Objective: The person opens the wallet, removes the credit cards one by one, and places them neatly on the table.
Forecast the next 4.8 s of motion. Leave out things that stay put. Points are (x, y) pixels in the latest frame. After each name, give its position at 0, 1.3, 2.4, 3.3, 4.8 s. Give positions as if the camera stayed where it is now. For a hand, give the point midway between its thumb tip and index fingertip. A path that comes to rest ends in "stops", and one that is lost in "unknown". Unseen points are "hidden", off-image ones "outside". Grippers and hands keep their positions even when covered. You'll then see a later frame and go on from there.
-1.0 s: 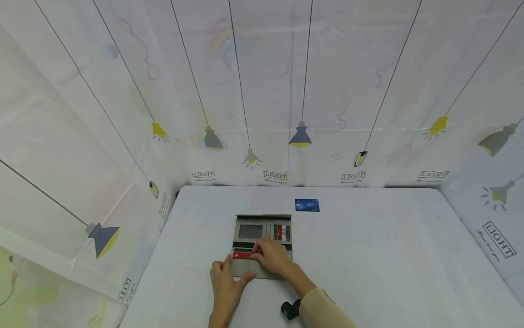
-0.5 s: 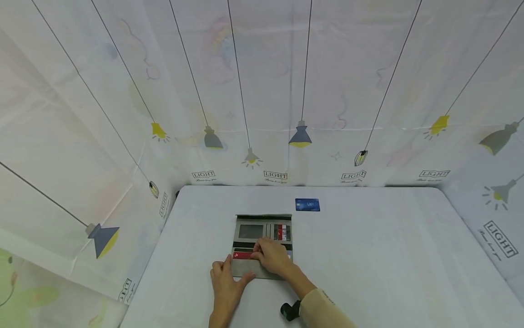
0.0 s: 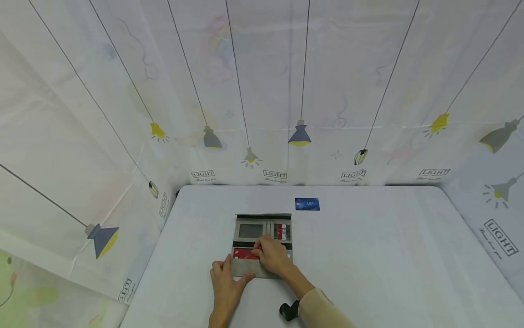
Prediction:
red VIP card: (246, 254) (247, 252) (248, 250) (252, 247) (305, 232)
right hand: (261, 249) (261, 246) (262, 246) (266, 245) (321, 230)

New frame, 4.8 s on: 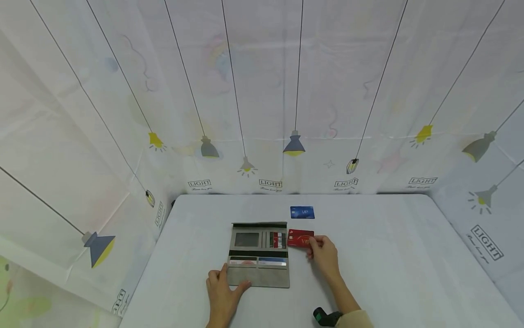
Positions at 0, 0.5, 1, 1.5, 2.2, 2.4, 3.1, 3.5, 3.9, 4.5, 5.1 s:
red VIP card: (300, 239) (303, 237) (303, 233) (304, 228) stops
right hand: (316, 237) (320, 232) (319, 231) (319, 227) (318, 226) (318, 226) (319, 226) (317, 226) (318, 226) (311, 229) (291, 250)

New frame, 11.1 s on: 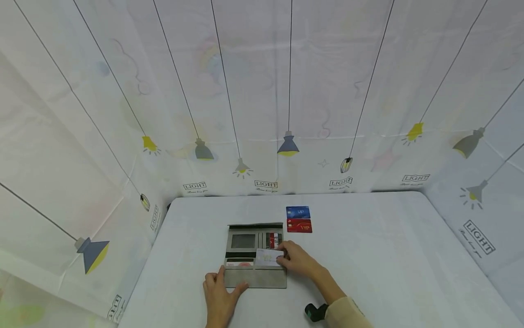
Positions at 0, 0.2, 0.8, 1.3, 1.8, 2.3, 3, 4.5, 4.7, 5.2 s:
white card with gray markings: (269, 258) (270, 256) (273, 251) (282, 247) (295, 242) (298, 242) stops
right hand: (283, 254) (284, 250) (288, 244) (297, 242) (310, 239) (313, 239) stops

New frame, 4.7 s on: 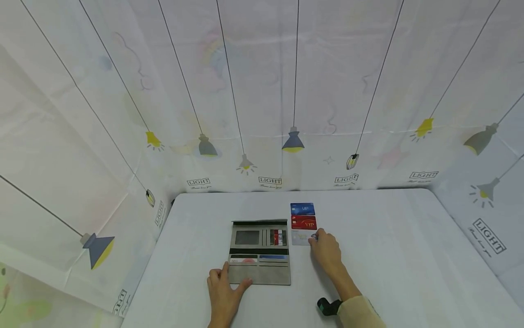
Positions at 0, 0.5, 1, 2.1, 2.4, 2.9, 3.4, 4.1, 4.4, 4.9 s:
right hand: (319, 237) (319, 237) (316, 236) (278, 246) (270, 250) (263, 258) stops

